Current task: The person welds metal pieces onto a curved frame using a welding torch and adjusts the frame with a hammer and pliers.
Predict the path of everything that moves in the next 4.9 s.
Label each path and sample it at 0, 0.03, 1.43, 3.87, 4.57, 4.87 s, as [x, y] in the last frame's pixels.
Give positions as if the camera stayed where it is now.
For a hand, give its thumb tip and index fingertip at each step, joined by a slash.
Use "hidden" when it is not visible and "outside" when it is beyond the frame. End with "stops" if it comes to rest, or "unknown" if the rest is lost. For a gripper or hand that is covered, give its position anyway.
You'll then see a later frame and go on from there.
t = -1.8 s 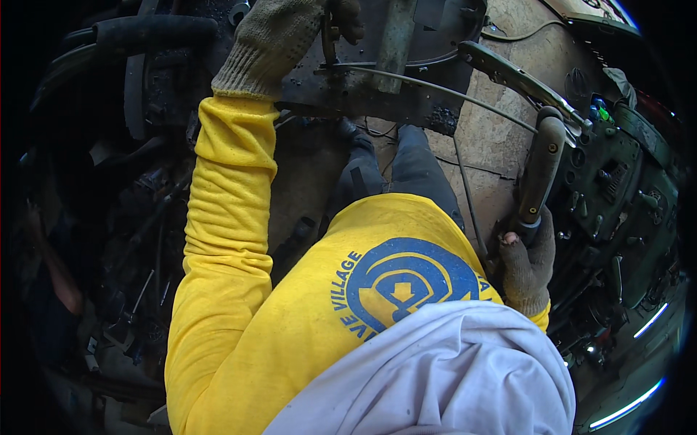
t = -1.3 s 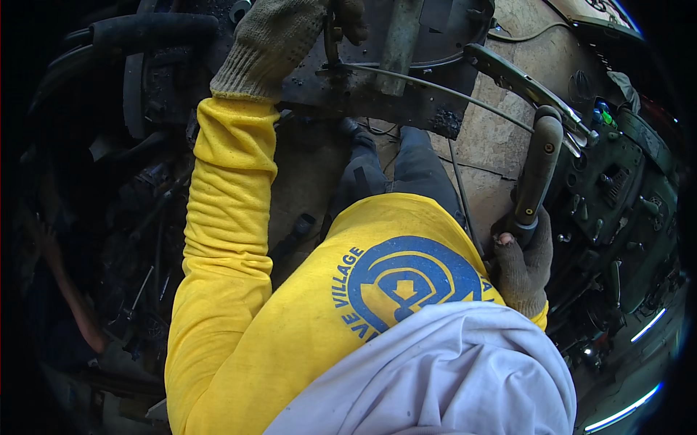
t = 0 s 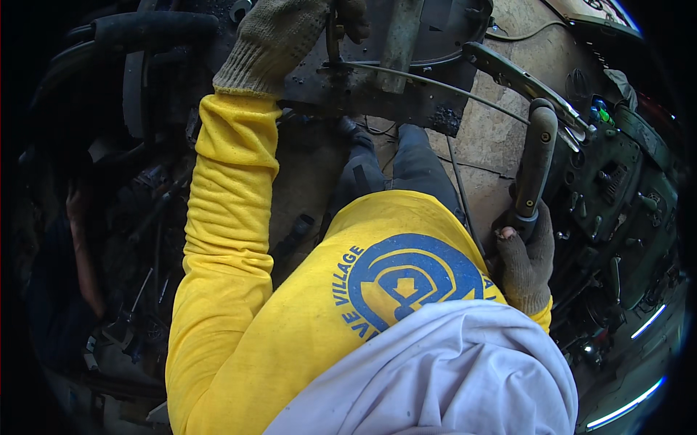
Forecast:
welding electrode holder with rod: [535, 166] [535, 166] [538, 168] [552, 188] [551, 188] [538, 178]
right hand: [503, 227]/[517, 193] [503, 227]/[517, 193] [508, 228]/[524, 191] [516, 244]/[537, 210] [512, 242]/[531, 210] [502, 237]/[516, 208]

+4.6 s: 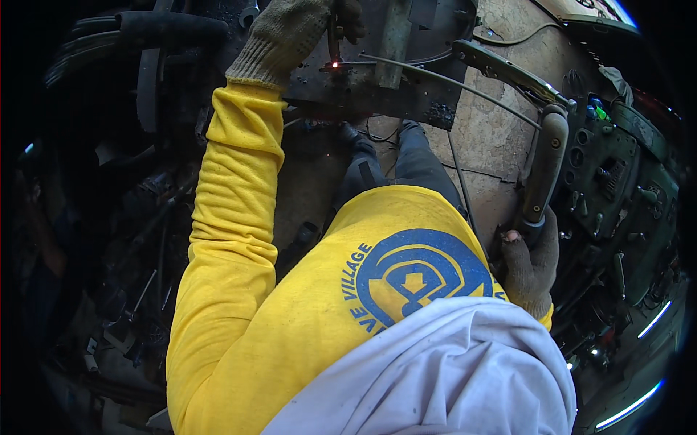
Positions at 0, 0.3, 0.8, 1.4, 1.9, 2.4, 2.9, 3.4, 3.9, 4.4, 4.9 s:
welding electrode holder with rod: [543, 172] [530, 164] [520, 155] [517, 152] [546, 175] [530, 165] [518, 153] [517, 147] [518, 141] [556, 186] [588, 223]
right hand: [509, 226]/[526, 196] [499, 222]/[512, 196] [496, 214]/[505, 187] [493, 211]/[502, 185] [507, 232]/[525, 198] [499, 224]/[514, 194] [492, 213]/[505, 186] [493, 207]/[505, 181] [497, 200]/[508, 172] [511, 237]/[528, 201] [533, 250]/[554, 217]

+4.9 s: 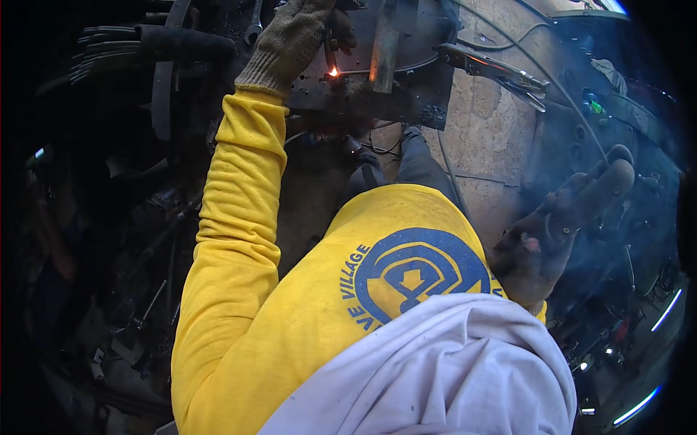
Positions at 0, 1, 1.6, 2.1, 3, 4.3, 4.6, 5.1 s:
welding electrode holder with rod: [583, 201] [603, 229] [612, 145] [616, 62] hidden hidden hidden hidden
left hand: outside outside/[351, 3] outside/[309, 6] [265, 24]/[243, 32] [320, 84]/[265, 111] [493, 133]/[495, 134] [489, 143]/[483, 145] [491, 121]/[487, 129]
right hand: [531, 232]/[549, 201] [588, 245]/[596, 219] [602, 153]/[608, 145] [614, 73]/[611, 66] unknown

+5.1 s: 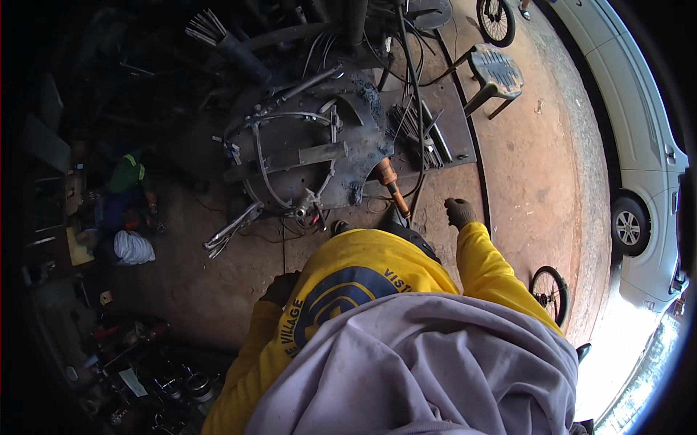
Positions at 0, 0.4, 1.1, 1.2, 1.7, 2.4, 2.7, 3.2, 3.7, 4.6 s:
steel locking pliers: hidden hidden hidden hidden hidden [366, 71] [293, 88] [222, 115] [257, 86] [262, 113]
curved metal strip: [425, 12] [425, 12] [425, 12] [425, 12] outside [292, 76] [190, 96] hidden hidden [215, 129]
left hand: [301, 285]/[296, 285] [306, 292]/[301, 294] [319, 302]/[314, 303] [320, 305]/[315, 307] [317, 298]/[310, 295] [234, 169]/[217, 124] [161, 44]/[208, 50] [262, 59]/[260, 23] [245, 120]/[251, 104] [261, 94]/[260, 80]
right hand: [446, 199]/[443, 206] [468, 80]/[457, 89] [419, 7]/[426, 18] [408, 9]/[418, 21] outside [407, 85]/[398, 76] [210, 143]/[206, 103] [156, 71]/[214, 1] [210, 40]/[245, 8] [219, 53]/[233, 46]

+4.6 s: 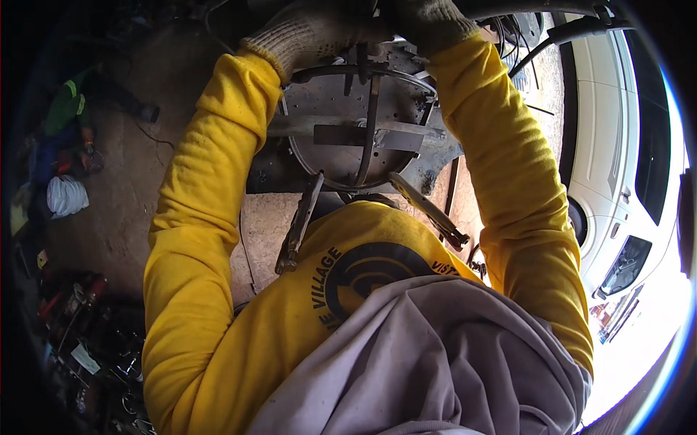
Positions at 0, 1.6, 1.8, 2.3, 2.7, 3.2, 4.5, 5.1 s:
left hand: [389, 33]/[371, 6] [393, 44]/[387, 34] [380, 43]/[377, 29] [315, 84]/[344, 69] [341, 71]/[346, 61] [336, 70]/[341, 59] [343, 71]/[350, 60] [345, 75]/[349, 61]

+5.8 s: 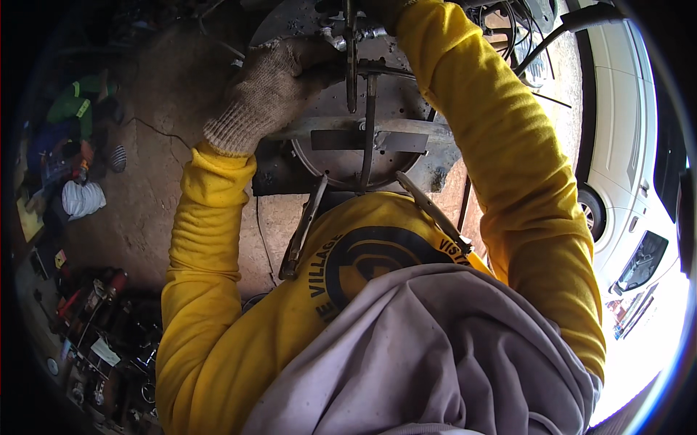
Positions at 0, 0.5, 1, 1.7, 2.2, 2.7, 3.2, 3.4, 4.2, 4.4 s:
curved metal strip: [366, 67] [365, 67] [366, 67] [366, 67] [368, 73] [376, 78] [363, 77] [355, 77] [373, 81] [380, 78]
left hand: [338, 68]/[342, 58] [333, 72]/[340, 53] [333, 71]/[340, 53] [339, 69]/[345, 58] [291, 91]/[291, 62] [307, 96]/[310, 65] [285, 88]/[287, 72] [272, 97]/[272, 74] [311, 92]/[304, 77] [310, 89]/[302, 76]
right hand: outside outside outside outside [510, 78]/[496, 61] [466, 121]/[472, 100] [440, 95]/[436, 76] [441, 103]/[437, 78] [438, 98]/[436, 80] [469, 92]/[470, 69]

